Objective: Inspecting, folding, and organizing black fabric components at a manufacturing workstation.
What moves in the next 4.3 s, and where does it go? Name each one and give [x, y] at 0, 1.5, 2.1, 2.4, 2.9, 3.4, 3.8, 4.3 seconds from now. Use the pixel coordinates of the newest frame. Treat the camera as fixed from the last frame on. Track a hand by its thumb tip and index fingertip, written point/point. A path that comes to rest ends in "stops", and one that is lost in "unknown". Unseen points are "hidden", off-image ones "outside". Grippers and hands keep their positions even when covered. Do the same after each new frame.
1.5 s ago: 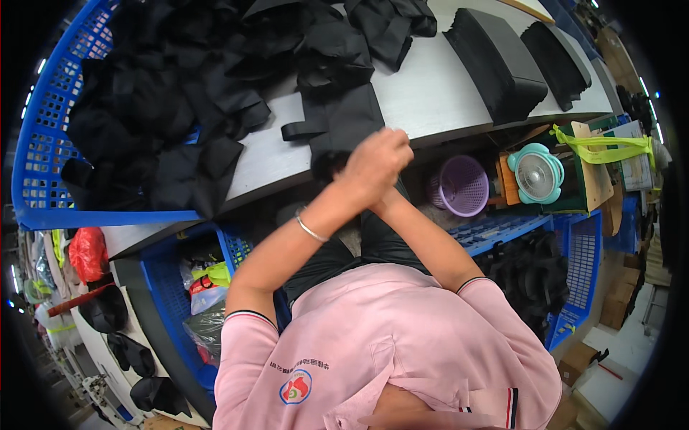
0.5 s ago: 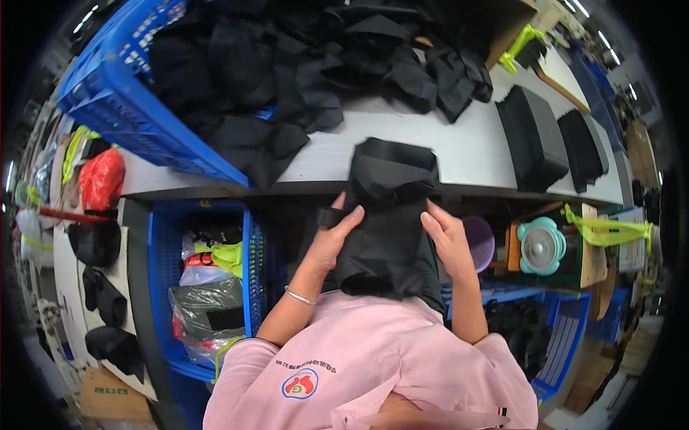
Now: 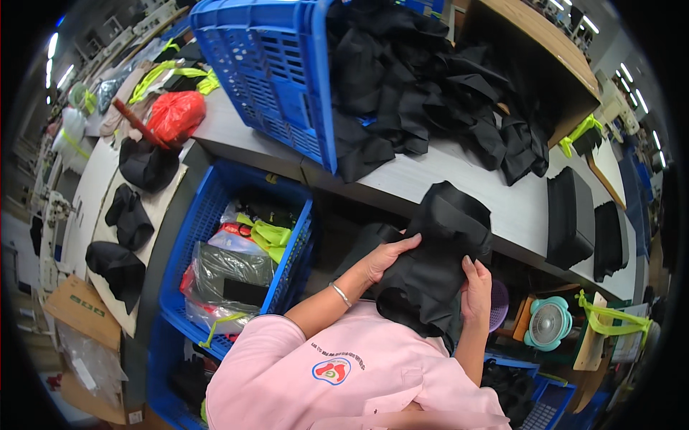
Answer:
black fabric pouch with strap loop: [436, 263] [450, 218] [450, 220] [450, 224] [454, 215] [451, 233] [449, 256] [494, 340]
left hand: [419, 236]/[431, 240] [433, 215]/[435, 209] [434, 206]/[434, 204] [441, 212]/[438, 208] [448, 203]/[442, 200] [427, 229]/[430, 233] [435, 250]/[432, 246] [462, 294]/[466, 277]
right hand: [464, 260]/[459, 253] [505, 219]/[513, 216] [478, 225]/[472, 220] [474, 223]/[471, 219] [480, 205]/[478, 211] [474, 250]/[460, 247] [465, 283]/[460, 289] [490, 364]/[492, 358]

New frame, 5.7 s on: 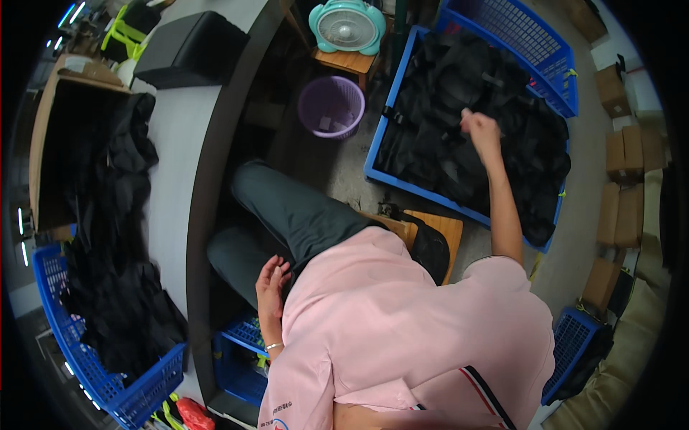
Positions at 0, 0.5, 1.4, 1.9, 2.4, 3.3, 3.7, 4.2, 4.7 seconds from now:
black fabric pouch with strap loop: [463, 86] [450, 70] [438, 81] hidden hidden hidden hidden hidden hidden
black fabric pouch with strap loop: [131, 148] [131, 148] [131, 148] [131, 148] [143, 193] [211, 253] [203, 271] [214, 251] [219, 255]
left hand: [277, 268]/[277, 257] [213, 260]/[214, 254] [214, 237]/[222, 234] [166, 143]/[156, 142] [153, 210]/[139, 200] [183, 268]/[170, 264] [189, 274]/[191, 273] [174, 282]/[174, 283] [169, 273]/[170, 267]
right hand: [461, 115]/[464, 117] [438, 79]/[455, 63] [439, 83]/[447, 74] [251, 262]/[314, 261] [170, 258]/[171, 263] [150, 217]/[159, 199] [135, 233]/[153, 221] [164, 222]/[174, 208] [170, 238]/[169, 225]

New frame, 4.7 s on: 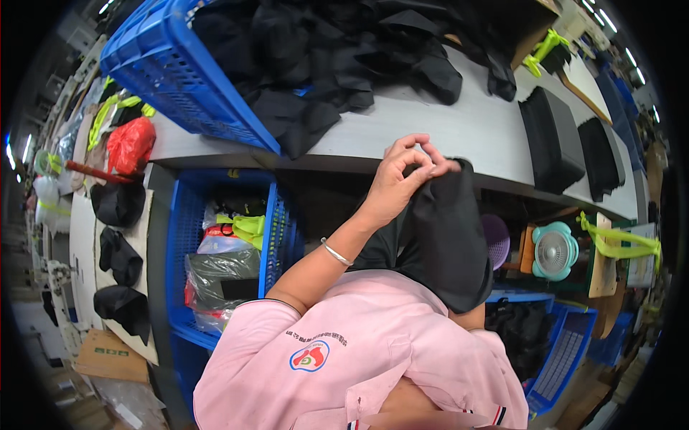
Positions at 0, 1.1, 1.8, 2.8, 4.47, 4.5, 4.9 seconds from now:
black fabric pouch with strap loop: [450, 231] [405, 178] [432, 230] [391, 222] [441, 127] [441, 127] [447, 131]
left hand: [434, 175]/[436, 172] [398, 111]/[398, 116] [404, 149]/[426, 171] [441, 182]/[439, 164] [393, 153]/[390, 141] [388, 144]/[383, 131] [422, 129]/[424, 127]
right hand: [433, 150]/[430, 137] [412, 243]/[407, 237] [465, 188]/[450, 188] [431, 207]/[439, 207] [484, 144]/[482, 140] [478, 153]/[471, 151] [445, 153]/[447, 148]

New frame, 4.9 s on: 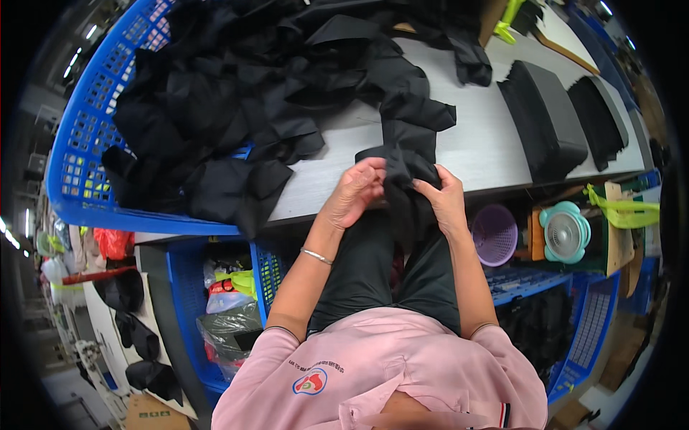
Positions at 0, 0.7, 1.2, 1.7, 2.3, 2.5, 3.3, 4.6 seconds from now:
black fabric pouch with strap loop: [410, 156] [413, 151] [409, 145] [421, 141] [435, 140] [436, 149] [436, 149] [441, 161]
dark gray foam insert sheet: [557, 105] [557, 105] [557, 105] [557, 105] [557, 105] [550, 108] [413, 217] [460, 179]
left hand: [378, 167]/[382, 159] [356, 170]/[361, 156] [359, 183]/[347, 153] [380, 146]/[380, 140] [409, 176]/[399, 164] [407, 193]/[395, 170] [395, 242]/[432, 216] [444, 238]/[479, 222]
right hand: [413, 181]/[416, 172] [446, 179]/[452, 180] [428, 185]/[432, 178] [453, 190]/[453, 184] [542, 122]/[549, 114] [537, 134]/[543, 125] [427, 285]/[429, 278] [449, 232]/[453, 209]

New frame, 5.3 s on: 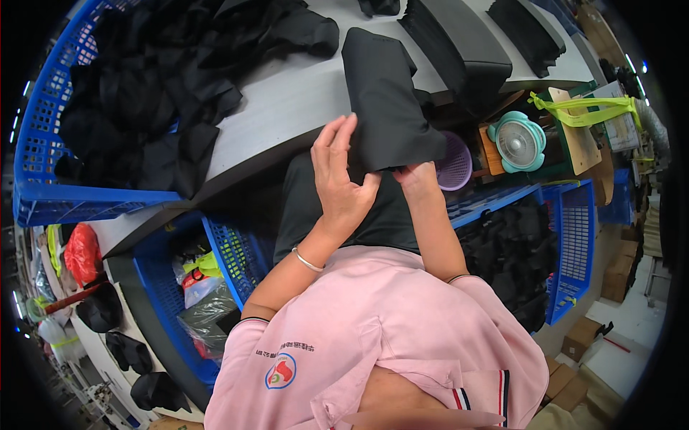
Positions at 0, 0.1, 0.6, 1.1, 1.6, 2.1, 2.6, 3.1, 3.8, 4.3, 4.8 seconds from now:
black fabric pouch with strap loop: [385, 102] [382, 105] [369, 110] [361, 113] [364, 110] [348, 107] [365, 76] [338, 89] [330, 116] [354, 172] [382, 188]
left hand: [366, 165]/[354, 118] [359, 169]/[366, 129] [362, 178]/[371, 135] [354, 180]/[359, 135] [350, 179]/[343, 140] [294, 163]/[296, 148] [340, 153]/[346, 152] [319, 153]/[304, 144] [296, 140]/[294, 131] [333, 184]/[327, 163] [341, 180]/[348, 175]
right hand: [403, 115]/[389, 102] [403, 119]/[389, 107] [394, 136]/[378, 121] [382, 131]/[367, 122] [375, 132]/[364, 122] [352, 157]/[348, 141] [336, 147]/[335, 130] [317, 137]/[323, 126] [327, 188]/[328, 177] [382, 160]/[382, 162] [415, 176]/[414, 184]

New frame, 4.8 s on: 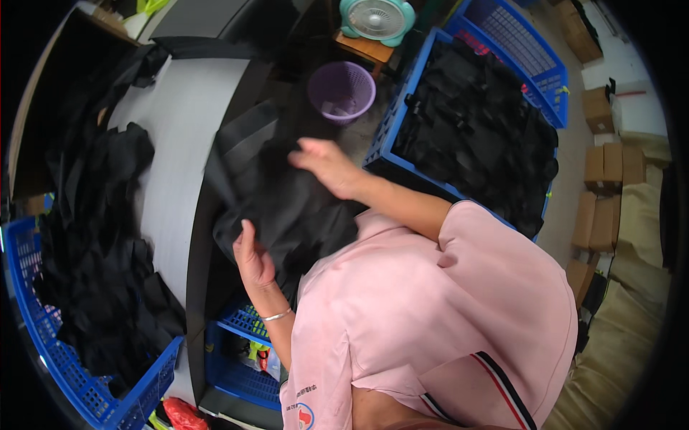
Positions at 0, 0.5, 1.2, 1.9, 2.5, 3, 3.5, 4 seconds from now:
black fabric pouch with strap loop: [282, 193] [510, 157] [491, 154] hidden hidden hidden hidden hidden
black fabric pouch with strap loop: [126, 154] [126, 154] [126, 154] [126, 154] [163, 156] [187, 175] [177, 202] [208, 240]
left hand: [247, 223]/[251, 211] [274, 237]/[273, 226] [291, 234]/[287, 222] [285, 232]/[289, 213] [263, 234]/[262, 210] [192, 201]/[174, 195] [211, 203]/[206, 191] [297, 228]/[295, 219]
right hand: [291, 159]/[298, 164] [526, 137]/[537, 137] [490, 151]/[498, 139] [224, 141]/[212, 141] [187, 128]/[184, 113] [234, 170]/[233, 150] [234, 213]/[224, 208] [257, 241]/[247, 243]

